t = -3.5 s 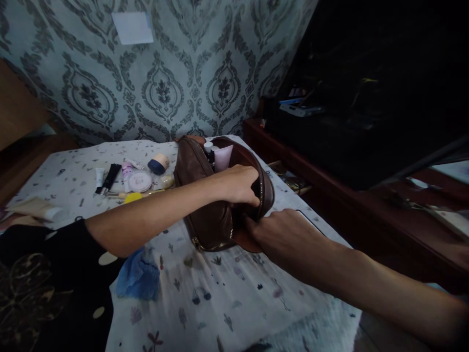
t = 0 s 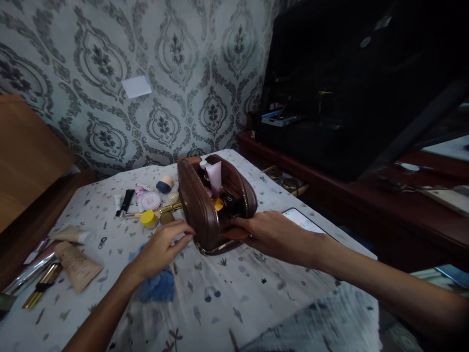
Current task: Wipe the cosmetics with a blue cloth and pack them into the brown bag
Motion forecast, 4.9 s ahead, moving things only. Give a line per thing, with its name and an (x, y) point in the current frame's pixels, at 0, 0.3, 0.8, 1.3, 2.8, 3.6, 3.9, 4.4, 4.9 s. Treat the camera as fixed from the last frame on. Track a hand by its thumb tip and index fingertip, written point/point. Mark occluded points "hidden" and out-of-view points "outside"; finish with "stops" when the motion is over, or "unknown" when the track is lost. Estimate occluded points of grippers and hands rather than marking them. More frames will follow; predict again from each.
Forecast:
left hand: (192, 233)/(196, 238) (206, 198)/(210, 202) (229, 209)/(227, 200) (225, 213)/(225, 201) (166, 182)/(175, 180) (151, 223)/(150, 212) stops
right hand: (241, 232)/(231, 226) (240, 233)/(228, 225) (245, 236)/(232, 227) (246, 237)/(232, 228) (244, 252)/(226, 242) (158, 246)/(150, 233) (157, 249)/(150, 233) (157, 250)/(152, 232) (156, 255)/(149, 244)

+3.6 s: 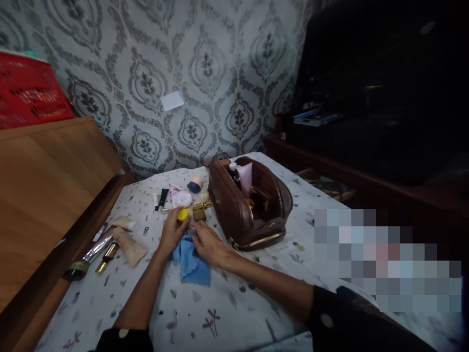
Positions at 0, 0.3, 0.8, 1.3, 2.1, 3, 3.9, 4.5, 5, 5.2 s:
blue cloth: (192, 263) (192, 263) (192, 263) (192, 263) (192, 263) (192, 263) (192, 263) (192, 263) (170, 243) (185, 238)
beige jar with navy lid: (195, 185) (195, 185) (195, 185) (195, 185) (195, 185) (195, 184) (184, 184) (189, 233) (193, 229) (195, 232)
left hand: (186, 218)/(184, 208) (188, 220)/(183, 211) (188, 220)/(183, 210) (186, 219)/(181, 209) (186, 220)/(181, 206) (199, 187)/(192, 179) (189, 186)/(184, 179) (192, 238)/(184, 213) (168, 246)/(170, 239) (180, 234)/(180, 222)
right hand: (194, 238)/(186, 227) (193, 241)/(186, 226) (193, 242)/(187, 225) (192, 246)/(185, 236) (193, 244)/(185, 237) (195, 241)/(187, 236) (197, 237)/(190, 231) (189, 242)/(193, 222) (190, 236)/(194, 219) (188, 246)/(189, 227)

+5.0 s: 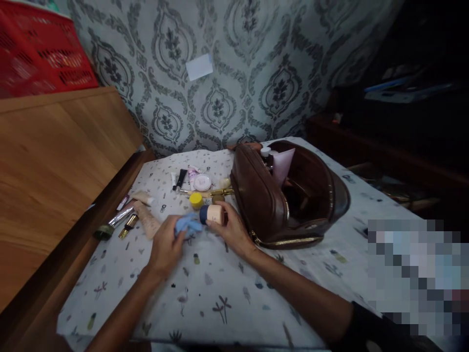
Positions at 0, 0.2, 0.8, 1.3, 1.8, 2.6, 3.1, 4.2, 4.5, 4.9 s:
blue cloth: (188, 226) (204, 224) (192, 221) (198, 219) (195, 218) (192, 220) (185, 210) (190, 218) (195, 220) (198, 225)
beige jar with navy lid: (212, 215) (214, 219) (201, 233) (218, 218) (203, 235) (209, 218) (205, 227) (208, 225) (210, 224) (205, 237)
left hand: (186, 228)/(187, 221) (199, 219)/(199, 206) (194, 210)/(198, 215) (198, 220)/(194, 212) (198, 215)/(196, 213) (201, 222)/(203, 210) (190, 210)/(196, 204) (193, 215)/(195, 208) (188, 217)/(198, 205) (211, 252)/(211, 218)
right hand: (208, 221)/(214, 205) (206, 232)/(208, 213) (198, 246)/(198, 224) (208, 225)/(212, 211) (200, 247)/(201, 226) (203, 225)/(205, 210) (197, 241)/(204, 210) (199, 235)/(208, 213) (199, 236)/(207, 215) (199, 251)/(202, 226)

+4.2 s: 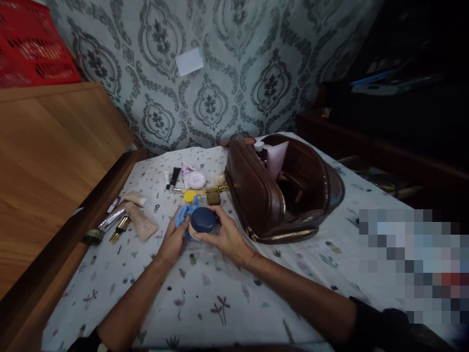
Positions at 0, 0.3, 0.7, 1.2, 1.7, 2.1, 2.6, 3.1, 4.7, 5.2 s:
blue cloth: (184, 217) (189, 219) (193, 223) (192, 234) (189, 235) (189, 235) (187, 228) hidden (179, 233) (179, 233)
beige jar with navy lid: (203, 223) (205, 222) (200, 235) (201, 234) (201, 235) (206, 220) (207, 219) (208, 222) stops
left hand: (188, 213)/(189, 206) (181, 215)/(192, 203) (207, 251)/(205, 216) (207, 239)/(203, 222) (206, 242)/(203, 220) (191, 219)/(193, 224) (201, 223)/(198, 206) (214, 223)/(209, 204) (219, 228)/(209, 207) (217, 228)/(210, 207)
right hand: (193, 234)/(203, 211) (194, 235)/(202, 213) (194, 251)/(197, 225) (199, 247)/(203, 230) (196, 252)/(199, 235) (195, 232)/(204, 217) (199, 231)/(206, 212) (211, 237)/(208, 214) (265, 214)/(257, 217) (302, 206)/(277, 197)

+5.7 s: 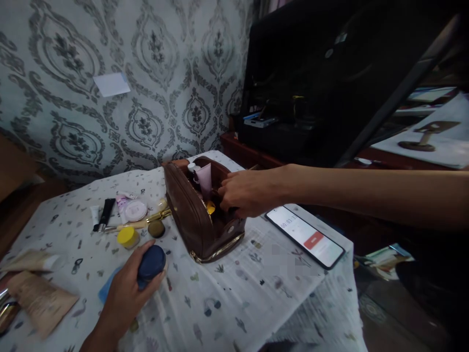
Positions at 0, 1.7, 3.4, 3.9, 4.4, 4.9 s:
beige jar with navy lid: (152, 265) (225, 217) (224, 218) (225, 217) (225, 215) (221, 215)
black cosmetic container: (220, 200) hidden hidden hidden (231, 201) (231, 201)
left hand: (158, 266)/(152, 242) (218, 223)/(226, 206) (222, 231)/(220, 213) (219, 228)/(219, 210) (218, 227)/(216, 218) (223, 198)/(214, 201)

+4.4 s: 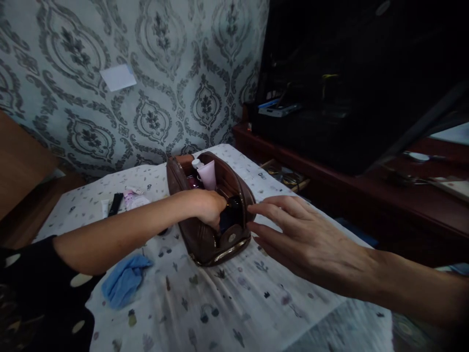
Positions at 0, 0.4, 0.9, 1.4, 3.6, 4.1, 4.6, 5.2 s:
blue cloth: (125, 280) (125, 280) (125, 280) (125, 280) (125, 280) (125, 280) (125, 280) (109, 284)
small jar with yellow lid: hidden hidden (130, 232) (130, 232) (130, 232) (133, 228) (133, 252) (135, 252)
left hand: (219, 231)/(218, 220) (224, 201)/(216, 203) (155, 225)/(164, 221) (188, 219)/(212, 206) (153, 238)/(159, 234) (134, 233)/(133, 220) (136, 256)/(137, 234) (112, 286)/(116, 269)
right hand: (261, 233)/(246, 230) (254, 280)/(241, 280) (232, 247)/(217, 240) (217, 253)/(214, 240) unknown

